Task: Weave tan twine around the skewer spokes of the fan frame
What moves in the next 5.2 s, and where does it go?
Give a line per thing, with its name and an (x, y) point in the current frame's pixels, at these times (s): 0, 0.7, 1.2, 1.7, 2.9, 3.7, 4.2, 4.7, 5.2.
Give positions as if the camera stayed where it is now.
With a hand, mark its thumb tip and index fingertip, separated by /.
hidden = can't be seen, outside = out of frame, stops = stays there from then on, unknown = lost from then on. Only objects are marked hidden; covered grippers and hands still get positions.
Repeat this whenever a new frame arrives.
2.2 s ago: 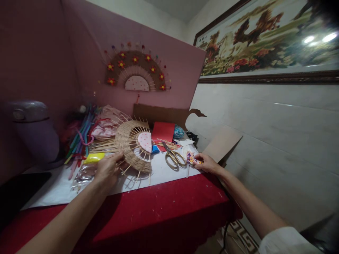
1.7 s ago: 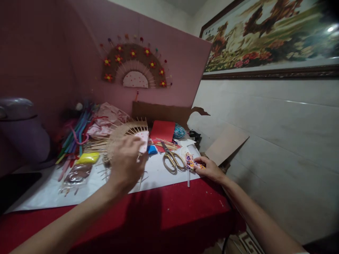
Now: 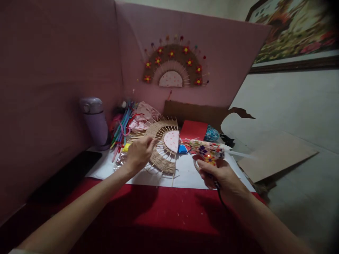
floral patterned hot glue gun: (207, 152) (182, 150) (188, 150) (187, 151) (183, 167) (175, 166) stops
left hand: (158, 141)/(156, 146) (149, 158)/(148, 158) (157, 164)/(156, 167) (167, 167)/(166, 168) (165, 161)/(163, 164) stops
right hand: (199, 160)/(197, 162) (175, 155)/(177, 160) (178, 154)/(181, 163) (178, 155)/(180, 161) (180, 172)/(188, 187) (175, 170)/(179, 180) (173, 169)/(181, 180) (173, 169)/(182, 182) (174, 168)/(180, 179)

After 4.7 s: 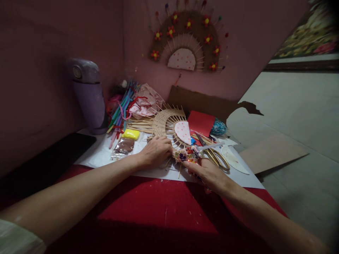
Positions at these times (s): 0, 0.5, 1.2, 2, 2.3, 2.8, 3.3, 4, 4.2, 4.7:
woven twine and skewer fan frame: (171, 133) (171, 133) (173, 134) (172, 133) (172, 132) (175, 129) (179, 125) (177, 126) (178, 125) (180, 125)
floral patterned hot glue gun: (188, 157) (192, 156) (239, 156) (245, 169) stops
left hand: (173, 152)/(171, 155) (173, 152)/(171, 155) (172, 152)/(171, 155) (174, 152)/(172, 155) (174, 152)/(172, 156) (158, 132)/(161, 132) (161, 143)/(158, 140) (173, 155)/(179, 144) (172, 153)/(182, 143) (183, 157)/(186, 143)
right hand: (185, 161)/(194, 176) (188, 159)/(193, 173) (238, 161)/(237, 158) (180, 160)/(179, 156) (179, 150)/(180, 151) (187, 144)/(183, 144) (191, 141)/(188, 142) (181, 153)/(182, 147) (185, 152)/(184, 149) (184, 153)/(185, 150)

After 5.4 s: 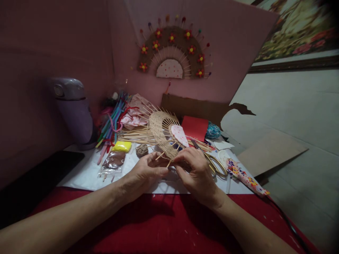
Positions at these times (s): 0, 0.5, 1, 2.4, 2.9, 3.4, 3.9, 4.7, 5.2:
left hand: (170, 171)/(171, 156) (170, 170)/(171, 157) (170, 171)/(167, 160) (171, 173)/(170, 163) (171, 173)/(170, 162) stops
right hand: (177, 163)/(175, 164) (177, 163)/(175, 161) (177, 164)/(171, 162) (175, 167)/(170, 169) (175, 167)/(170, 166) (179, 165)/(173, 160) (178, 168)/(170, 164) (182, 169)/(178, 155) (179, 170)/(175, 152)

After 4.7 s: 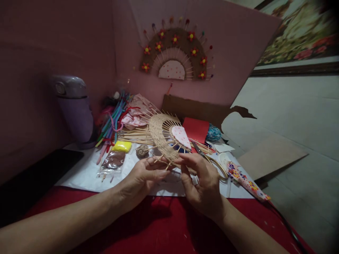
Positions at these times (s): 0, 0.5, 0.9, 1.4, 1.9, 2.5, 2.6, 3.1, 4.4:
left hand: (171, 173)/(172, 161) (171, 174)/(172, 161) (171, 174)/(172, 161) (166, 174)/(165, 160) (167, 173)/(166, 161) (166, 173)/(166, 160) (165, 174)/(166, 160) (164, 172)/(165, 160) (150, 157)/(150, 159)
right hand: (183, 171)/(179, 157) (180, 172)/(176, 154) (182, 168)/(177, 152) (197, 149)/(199, 143) (197, 154)/(186, 158) (188, 159)/(180, 155) (189, 158)/(180, 155) (187, 161)/(180, 156) (168, 172)/(173, 167)

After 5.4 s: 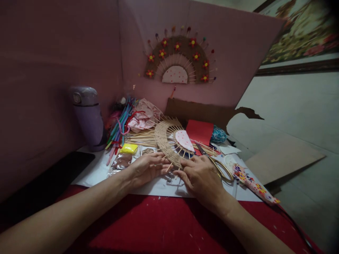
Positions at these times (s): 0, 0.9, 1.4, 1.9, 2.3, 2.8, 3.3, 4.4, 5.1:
woven twine and skewer fan frame: (173, 143) (173, 148) (174, 149) (173, 150) (173, 149) (173, 149) (173, 151) (177, 153) (178, 153)
floral patterned hot glue gun: (250, 183) (250, 183) (250, 183) (250, 183) (250, 183) (250, 183) (250, 183) hidden (246, 177)
left hand: (167, 159)/(167, 155) (171, 172)/(167, 165) (172, 167)/(168, 166) (173, 169)/(167, 168) (173, 167)/(167, 168) (173, 167)/(167, 167) (174, 168)/(171, 163) (174, 165)/(172, 160) (175, 166)/(173, 160)
right hand: (176, 171)/(182, 176) (178, 171)/(173, 170) (176, 170)/(175, 171) (175, 171)/(175, 173) (175, 171)/(176, 175) (175, 170)/(177, 174) (176, 170)/(176, 175) (230, 165)/(226, 165) (249, 183)/(246, 177)

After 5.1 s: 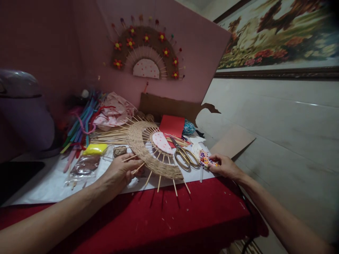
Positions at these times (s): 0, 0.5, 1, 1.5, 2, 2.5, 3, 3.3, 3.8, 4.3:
floral patterned hot glue gun: (208, 161) (215, 158) (222, 157) (229, 152) (173, 165) (166, 162) (165, 161) (164, 161) (164, 164) (169, 169)
left hand: (147, 161)/(145, 156) (146, 163)/(145, 155) (147, 162)/(146, 155) (147, 163)/(145, 157) (147, 162)/(146, 157) (147, 162)/(147, 157) (148, 162)/(147, 158) (147, 161)/(145, 158) (146, 160)/(141, 163) (146, 160)/(142, 164)
right hand: (209, 165)/(208, 161) (214, 162)/(213, 162) (224, 159)/(212, 151) (224, 155)/(223, 154) (168, 177)/(180, 189) (160, 170)/(172, 189) (159, 166)/(172, 186) (158, 167)/(170, 185) (158, 170)/(174, 185) (167, 177)/(176, 185)

